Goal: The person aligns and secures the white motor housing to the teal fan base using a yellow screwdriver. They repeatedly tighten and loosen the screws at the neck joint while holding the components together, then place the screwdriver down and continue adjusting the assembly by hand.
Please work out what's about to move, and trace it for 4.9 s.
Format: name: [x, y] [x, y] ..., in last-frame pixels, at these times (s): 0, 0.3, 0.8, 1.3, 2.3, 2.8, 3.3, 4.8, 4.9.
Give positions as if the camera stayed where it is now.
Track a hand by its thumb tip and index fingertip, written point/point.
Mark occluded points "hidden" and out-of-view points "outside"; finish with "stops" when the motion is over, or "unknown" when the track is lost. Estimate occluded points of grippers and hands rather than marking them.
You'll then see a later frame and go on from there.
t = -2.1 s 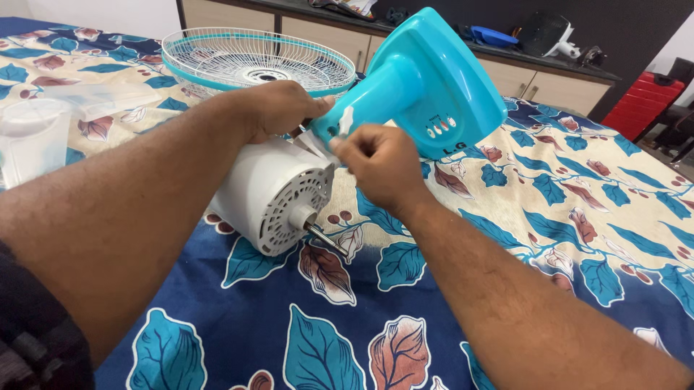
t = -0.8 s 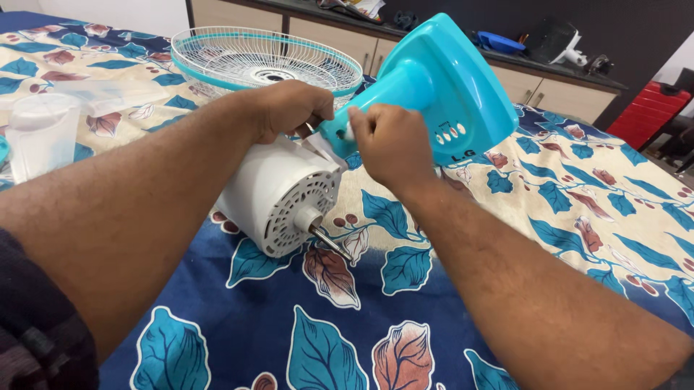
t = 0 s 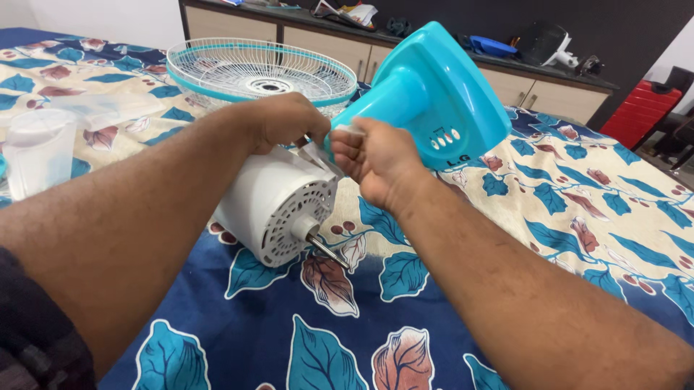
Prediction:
teal fan stand with white motor housing: [382, 104] [386, 93] [381, 95] [381, 106] [387, 98] [386, 96] [390, 90] [387, 120] [391, 122]
left hand: [324, 135]/[323, 142] [323, 135]/[321, 142] [333, 132]/[332, 140] [347, 115]/[318, 143] [330, 122]/[326, 136] [329, 124]/[331, 135] [330, 137]/[326, 143] [252, 215]/[225, 137] [244, 203]/[233, 138]
right hand: [359, 117]/[355, 127] [351, 132]/[355, 108] [362, 133]/[366, 119] [342, 141]/[352, 152] [342, 123]/[359, 143] [348, 145]/[351, 123] [349, 126]/[364, 103] [476, 142]/[488, 134] [480, 149]/[492, 142]

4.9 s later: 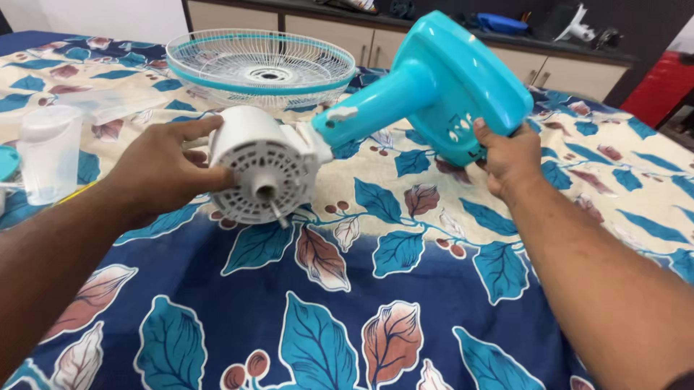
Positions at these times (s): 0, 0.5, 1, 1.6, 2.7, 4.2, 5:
teal fan stand with white motor housing: [382, 102] [397, 120] [402, 131] [403, 140] [403, 154] [394, 144] [396, 173]
yellow screwdriver: [74, 194] [74, 194] [74, 194] [74, 194] [58, 212] [54, 284] [54, 284]
left hand: [234, 186]/[223, 124] [223, 191]/[209, 132] [222, 208]/[193, 151] [223, 286]/[195, 243] [37, 241]/[26, 233] [228, 192]/[238, 200] [170, 200]/[158, 209]
right hand: [476, 125]/[489, 118] [503, 144]/[527, 143] [485, 189]/[540, 188] [505, 193]/[617, 178] [327, 281]/[340, 244] [500, 195]/[552, 173] [404, 253]/[449, 216]

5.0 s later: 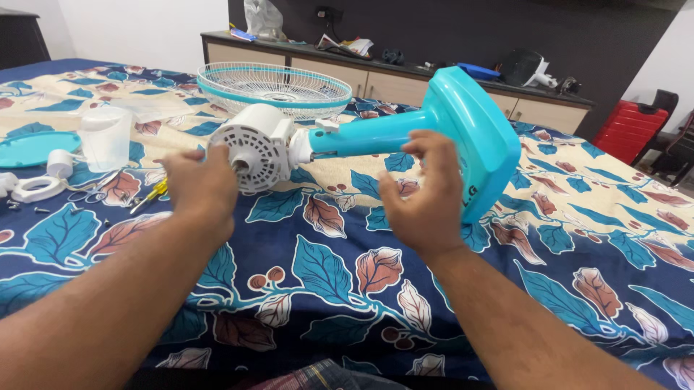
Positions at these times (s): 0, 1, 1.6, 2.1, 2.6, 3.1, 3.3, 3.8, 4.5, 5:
teal fan stand with white motor housing: [382, 134] [390, 118] stops
small white wing knob screw: [326, 124] [326, 124] [327, 105] [330, 112] [333, 110] [331, 109] [329, 118] [331, 110] stops
left hand: [228, 145]/[215, 156] [309, 152]/[298, 127] [344, 115]/[325, 93] [324, 123]/[344, 122] [318, 124]/[339, 117] [330, 116]/[334, 107] [315, 124]/[335, 132] [317, 105]/[316, 111] [331, 122]/[326, 112] [325, 129]/[320, 111]
right hand: [385, 174]/[412, 144] [379, 104]/[363, 119] [385, 111]/[358, 123] stops

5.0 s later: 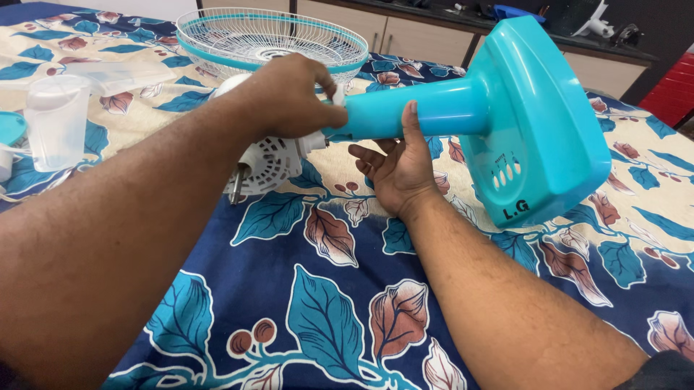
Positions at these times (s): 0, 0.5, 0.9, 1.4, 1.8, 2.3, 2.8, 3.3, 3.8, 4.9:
teal fan stand with white motor housing: [424, 109] [424, 109] [424, 109] [425, 108] [425, 109] [425, 108] [424, 108] [425, 108] [424, 110] [450, 114]
left hand: [331, 127]/[326, 98] [335, 130]/[324, 115] [338, 146]/[339, 124] [341, 153]/[347, 123] [342, 152]/[351, 107] [336, 148]/[350, 102] [334, 145]/[344, 93] [327, 137]/[322, 105] [332, 147]/[345, 115] [324, 110]/[323, 109]
right hand: [419, 104]/[378, 113] [419, 106]/[378, 113] [419, 104]/[378, 113] [419, 104]/[377, 113] [417, 105]/[376, 113] [418, 104]/[375, 113] [418, 104]/[375, 113] [419, 105]/[376, 114] [418, 107]/[377, 115] [351, 145]/[347, 111]

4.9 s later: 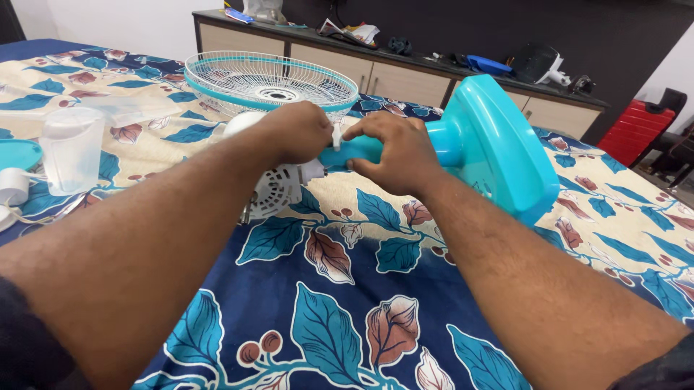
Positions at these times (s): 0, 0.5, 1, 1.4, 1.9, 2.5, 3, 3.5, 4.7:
left hand: [326, 139]/[324, 138] [320, 141]/[321, 134] [333, 144]/[336, 129] [317, 145]/[315, 145] [330, 144]/[320, 142] [336, 137]/[337, 131] [329, 140]/[334, 139] [321, 142]/[320, 142] [321, 136]/[316, 130]
right hand: [351, 168]/[347, 140] [352, 169]/[355, 151] [351, 168]/[352, 118] [347, 170]/[346, 149] [350, 168]/[351, 132] [352, 168]/[356, 128] [352, 168]/[355, 140] stops

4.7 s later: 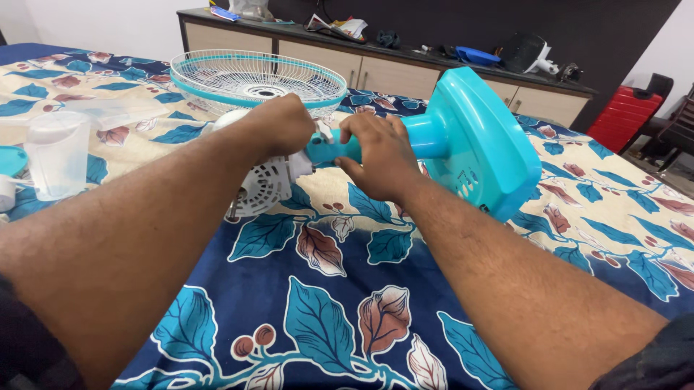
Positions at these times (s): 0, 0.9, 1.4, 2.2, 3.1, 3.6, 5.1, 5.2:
left hand: [311, 133]/[306, 128] [320, 136]/[317, 138] [320, 141]/[314, 143] [312, 138]/[308, 137] [336, 141]/[306, 129] [323, 145]/[304, 139] [315, 141]/[316, 139] [323, 149]/[311, 130]
right hand: [339, 166]/[341, 134] [343, 166]/[344, 121] [341, 167]/[340, 147] [340, 167]/[342, 135] [341, 167]/[324, 124] [344, 166]/[338, 126] [339, 166]/[339, 119] [340, 166]/[330, 117]

